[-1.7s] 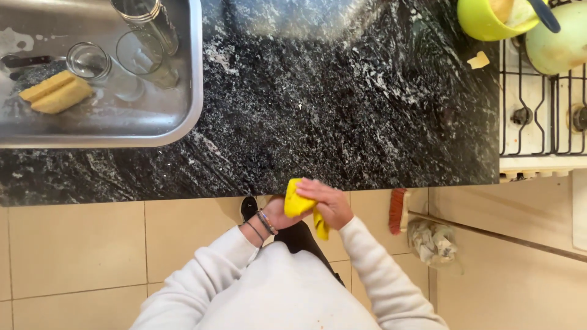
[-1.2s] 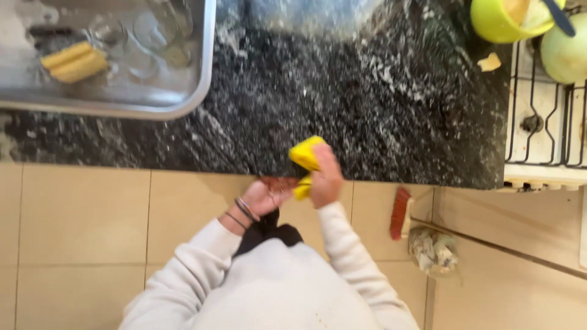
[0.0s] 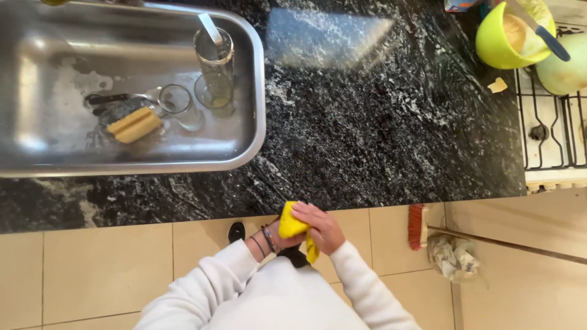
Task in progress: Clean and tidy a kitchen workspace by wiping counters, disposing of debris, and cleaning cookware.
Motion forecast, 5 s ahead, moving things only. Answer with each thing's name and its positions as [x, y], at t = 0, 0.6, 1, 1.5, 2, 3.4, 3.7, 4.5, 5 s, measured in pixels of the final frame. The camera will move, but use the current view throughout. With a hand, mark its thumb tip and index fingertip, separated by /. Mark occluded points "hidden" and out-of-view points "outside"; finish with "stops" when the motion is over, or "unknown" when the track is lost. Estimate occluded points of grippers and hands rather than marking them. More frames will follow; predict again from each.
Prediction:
yellow cleaning cloth: [295, 225] [279, 111] [263, 162] [209, 243] [233, 207] outside outside outside outside
handful of crumbs: [292, 227] [267, 231] [259, 234] [239, 231] [220, 228] outside outside outside outside
left hand: [304, 209]/[316, 209] [269, 219]/[288, 222] [260, 221]/[280, 223] [224, 216]/[236, 215] [218, 212]/[226, 211] outside outside outside outside
right hand: [316, 223]/[294, 210] [298, 105]/[286, 81] [269, 150]/[254, 141] [238, 238]/[218, 231] [249, 207]/[252, 180] outside outside outside outside

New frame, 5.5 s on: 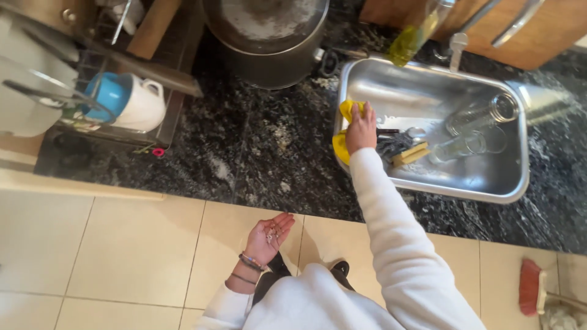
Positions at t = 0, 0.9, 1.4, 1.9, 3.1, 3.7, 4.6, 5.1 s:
yellow cleaning cloth: [346, 128] [512, 196] [535, 202] [528, 219] stops
handful of crumbs: [273, 236] [354, 228] [392, 224] [437, 262] outside hidden hidden hidden
left hand: [271, 221]/[286, 214] [354, 214]/[371, 213] [397, 210]/[414, 214] [449, 253]/[458, 267] outside outside outside outside
right hand: [356, 122]/[355, 103] [513, 204]/[528, 189] [485, 216]/[490, 216] [478, 283]/[488, 289] outside outside outside outside

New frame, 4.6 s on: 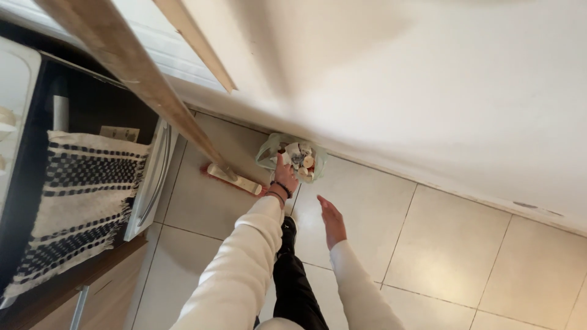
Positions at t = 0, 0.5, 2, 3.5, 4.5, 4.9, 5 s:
black and white checkered towel: [83, 206] [83, 206] [94, 216] outside hidden hidden hidden
left hand: [277, 154]/[293, 162] [273, 167]/[301, 178] [204, 299]/[211, 278] outside outside outside outside
right hand: [324, 204]/[318, 197] [302, 179]/[298, 173] [194, 152]/[201, 154] outside outside outside outside

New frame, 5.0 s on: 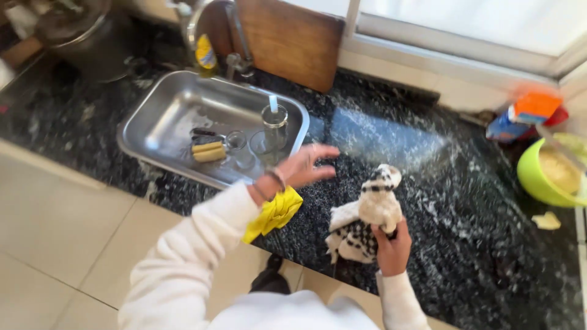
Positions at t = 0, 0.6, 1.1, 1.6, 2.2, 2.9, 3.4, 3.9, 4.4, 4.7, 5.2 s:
black and white checkered towel: [367, 216] [355, 174] [365, 166] [498, 157] [472, 206] [405, 252] [435, 296] [417, 300] [349, 267] [418, 302] [325, 308]
light wooden cutting board: [289, 44] [295, 53] [315, 57] [381, 94] [426, 154] [337, 163] [334, 214] [341, 234] [345, 238] [349, 231] [352, 243]
left hand: [333, 174]/[338, 153] [316, 41]/[318, 16] [333, 48]/[339, 32] [392, 95]/[395, 70] [392, 149]/[385, 129] [278, 166]/[280, 153] [242, 195]/[282, 194] [274, 233]/[282, 232] [282, 241]/[290, 238] [292, 240]/[301, 234] [306, 252]/[300, 265]
right hand: [375, 223]/[387, 210] [361, 183]/[376, 169] [372, 172]/[399, 158] [502, 158]/[541, 153] [468, 202]/[489, 191] [394, 247]/[404, 216] [399, 270]/[409, 246] [409, 306]/[431, 305] [344, 290]/[347, 272] [397, 302]/[408, 302] [303, 287]/[313, 278]

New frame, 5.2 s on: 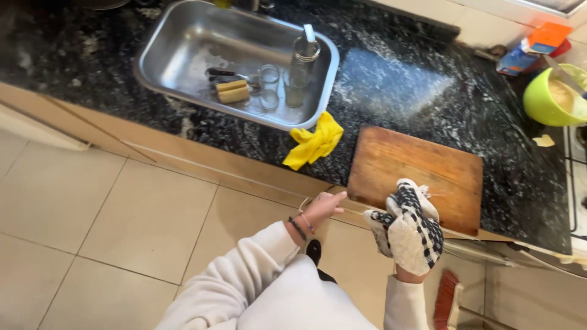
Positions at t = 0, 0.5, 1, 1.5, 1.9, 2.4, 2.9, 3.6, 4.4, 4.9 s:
black and white checkered towel: [409, 225] [301, 193] [285, 109] [281, 87] [269, 105] [267, 110] [263, 109] [267, 108] [355, 101] [319, 158]
dark wooden cutting board: outside outside outside outside outside outside outside outside outside [281, 16]
left hand: [344, 192]/[337, 206] [282, 204]/[287, 172] [267, 97]/[270, 76] outside outside outside outside outside [235, 30]/[232, 21] [261, 54]/[260, 43]
right hand: [382, 210]/[391, 201] [299, 190]/[296, 173] [283, 103]/[286, 85] [289, 85]/[296, 68] [276, 109]/[284, 93] [273, 118]/[276, 102] [270, 112]/[281, 99] [269, 119]/[272, 107] [356, 94]/[359, 87] [341, 148]/[340, 139]

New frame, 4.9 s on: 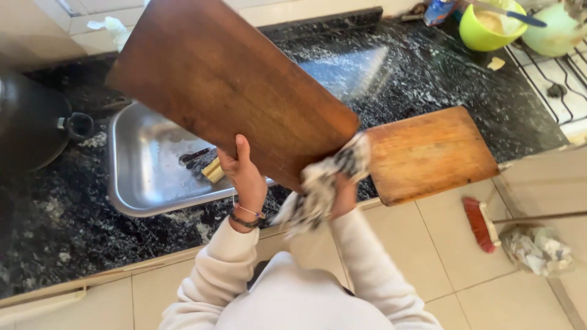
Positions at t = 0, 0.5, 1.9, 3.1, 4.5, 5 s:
black and white checkered towel: [323, 188] [312, 211] [490, 151] hidden hidden hidden
dark wooden cutting board: [234, 92] [257, 83] [421, 138] [432, 155] hidden hidden
wide wooden drawer: hidden hidden hidden hidden [243, 219] [238, 255]
left hand: [239, 138]/[227, 125] [248, 135]/[244, 123] [419, 171]/[420, 175] [326, 240]/[334, 241] [240, 319]/[246, 311] [245, 321]/[251, 313]
right hand: [337, 170]/[331, 161] [315, 211]/[312, 200] [484, 152]/[500, 137] [363, 235]/[369, 223] [278, 203]/[280, 202] [283, 241]/[286, 238]

